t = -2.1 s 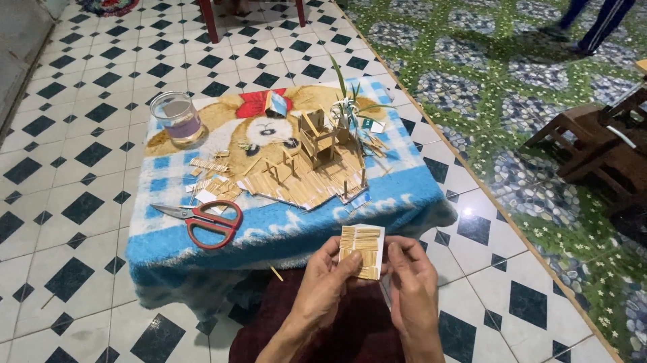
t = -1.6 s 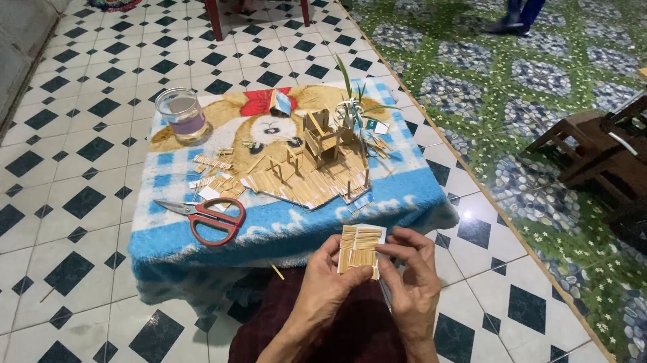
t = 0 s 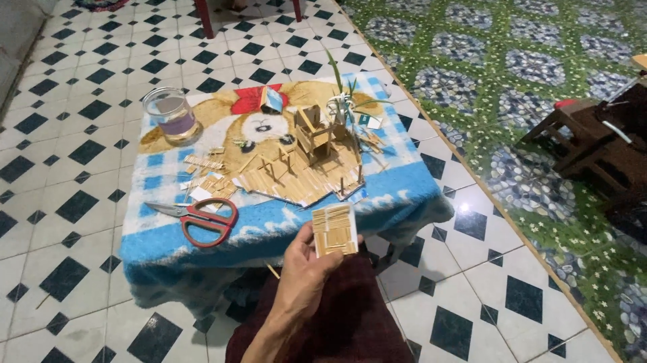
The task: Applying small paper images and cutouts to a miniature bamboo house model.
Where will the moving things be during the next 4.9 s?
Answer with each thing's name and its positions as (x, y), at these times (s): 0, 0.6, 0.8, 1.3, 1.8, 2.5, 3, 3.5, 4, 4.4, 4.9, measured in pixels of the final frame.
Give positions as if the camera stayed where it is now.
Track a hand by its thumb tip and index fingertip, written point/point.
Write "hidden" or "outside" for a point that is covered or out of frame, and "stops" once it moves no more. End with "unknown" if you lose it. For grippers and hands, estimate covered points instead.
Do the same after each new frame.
white card panel covered with bamboo sticks: (335, 231) (321, 234) (318, 240) (311, 247) (311, 246) (305, 241) (322, 249) (327, 275) (329, 280) (322, 272) (323, 276)
left hand: (345, 256)/(332, 216) (333, 260)/(322, 221) (327, 251)/(321, 223) (325, 252)/(313, 229) (326, 257)/(311, 229) (313, 245)/(305, 225) (323, 254)/(319, 237) (332, 264)/(323, 258) (342, 270)/(335, 267) (333, 260)/(327, 263) (337, 265)/(333, 265)

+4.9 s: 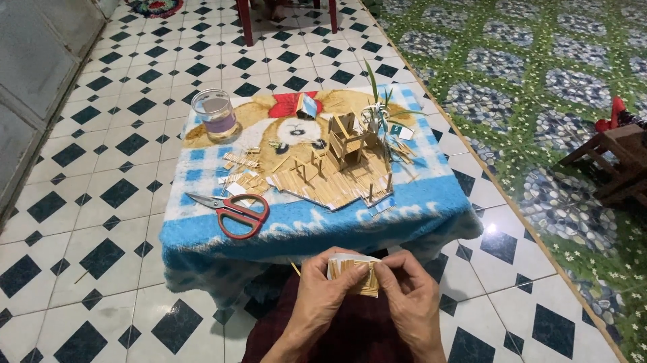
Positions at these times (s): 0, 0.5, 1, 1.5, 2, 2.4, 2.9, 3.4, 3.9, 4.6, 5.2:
left hand: (368, 265)/(364, 265) (368, 264)/(363, 264) (372, 267)/(368, 265) (368, 261)/(363, 259) (364, 260)/(360, 256) (365, 262)/(360, 262) (360, 255)/(354, 256) (371, 267)/(365, 267) (372, 268)/(366, 269) (366, 265)/(359, 264) (361, 273)/(356, 254)
right hand: (376, 265)/(377, 271) (390, 259)/(379, 263) (383, 264)/(382, 270) (393, 258)/(382, 261) (374, 268)/(375, 274) (367, 274)/(368, 279) (365, 271)/(363, 248) (377, 266)/(374, 268) (378, 267)/(374, 268) (378, 266)/(372, 268) (381, 262)/(376, 264)

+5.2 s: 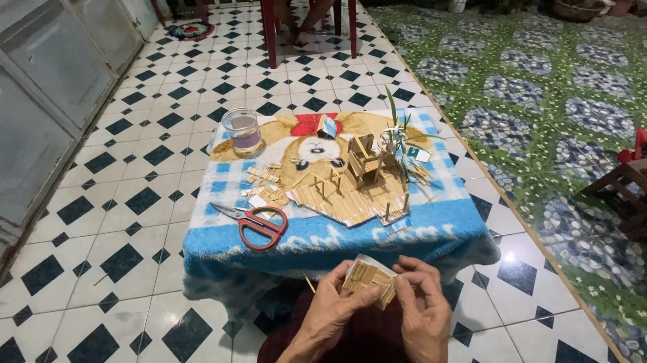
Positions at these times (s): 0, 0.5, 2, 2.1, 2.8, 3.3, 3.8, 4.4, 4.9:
white card panel covered with bamboo sticks: (370, 281) (365, 284) (339, 268) (339, 268) (327, 262) (322, 262) (327, 265) (330, 269) (333, 272)
small bamboo strip cutout: hidden hidden hidden hidden hidden (363, 279) (366, 279) (374, 274) (383, 272)
left hand: (379, 288)/(374, 270) (376, 292)/(375, 275) (347, 271)/(352, 261) (348, 271)/(354, 261) (336, 264)/(342, 254) (331, 264)/(332, 252) (337, 269)/(338, 259) (339, 273)/(337, 260) (343, 275)/(338, 261)
right hand: (398, 279)/(393, 281) (390, 281)/(386, 283) (346, 296)/(352, 284) (345, 295)/(352, 282) (350, 290)/(355, 294) (360, 281)/(365, 285) (363, 283)/(363, 270) (370, 282)/(373, 268) (382, 276)/(380, 271)

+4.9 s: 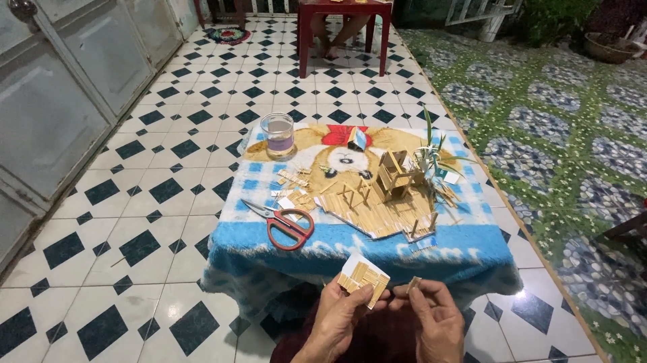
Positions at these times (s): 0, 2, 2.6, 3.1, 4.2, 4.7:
white card panel covered with bamboo sticks: (363, 279) (379, 295) (378, 296) (376, 304) (387, 328) (385, 327)
small bamboo strip cutout: (413, 285) hidden hidden (460, 302) (373, 304) (374, 305)
left hand: (374, 284)/(367, 270) (384, 304)/(378, 279) (384, 302)/(378, 284) (379, 307)/(376, 288) (386, 309)/(387, 311) (387, 310)/(386, 311)

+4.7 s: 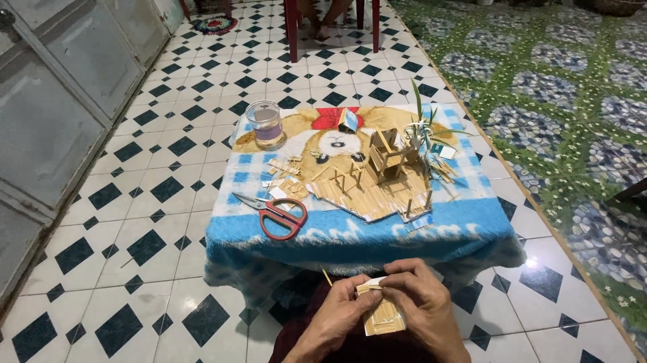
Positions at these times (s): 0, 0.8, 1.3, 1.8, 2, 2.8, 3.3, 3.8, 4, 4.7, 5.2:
white card panel covered with bamboo sticks: (381, 308) (377, 305) (375, 302) (378, 306) (378, 305) (373, 305) (373, 305) (367, 296) (365, 296) (370, 299) (369, 299)
left hand: (382, 291)/(382, 292) (379, 288)/(385, 288) (375, 290)/(375, 288) (381, 297)/(380, 294) (379, 294)/(384, 292) (375, 286)/(378, 292) (374, 285)/(377, 292) (367, 278)/(371, 281) (365, 277)/(369, 283) (364, 281)/(370, 284) (366, 283)/(368, 282)
right hand: (386, 289)/(382, 287) (383, 287)/(381, 274) (383, 285)/(387, 283) (384, 285)/(385, 286) (385, 285)/(386, 284) (380, 285)/(380, 284) (379, 284)/(381, 290) (387, 277)/(383, 273) (388, 278)/(383, 280) (383, 280)/(384, 289) (381, 281)/(385, 288)

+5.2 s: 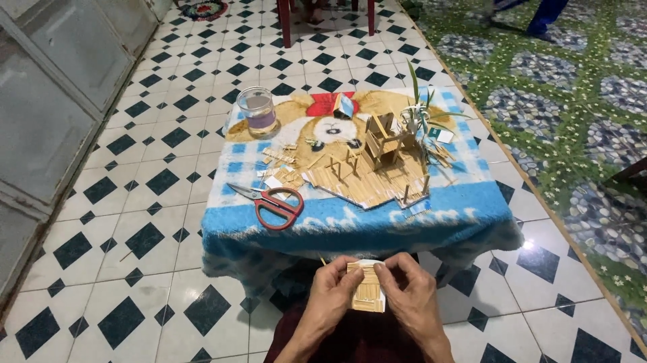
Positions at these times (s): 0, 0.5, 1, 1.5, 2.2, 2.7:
white card panel covered with bamboo sticks: (367, 285) (367, 287) (373, 286) (367, 286) (356, 255) (315, 204)
left hand: (363, 270)/(366, 268) (366, 267)/(368, 269) (372, 268)/(375, 264) (370, 266)/(370, 268) (357, 237)/(356, 241) (314, 190)/(315, 190)
right hand: (379, 267)/(382, 274) (378, 268)/(380, 275) (384, 266)/(387, 278) (377, 268)/(378, 276) (364, 232)/(369, 244) (336, 24)/(350, 17)

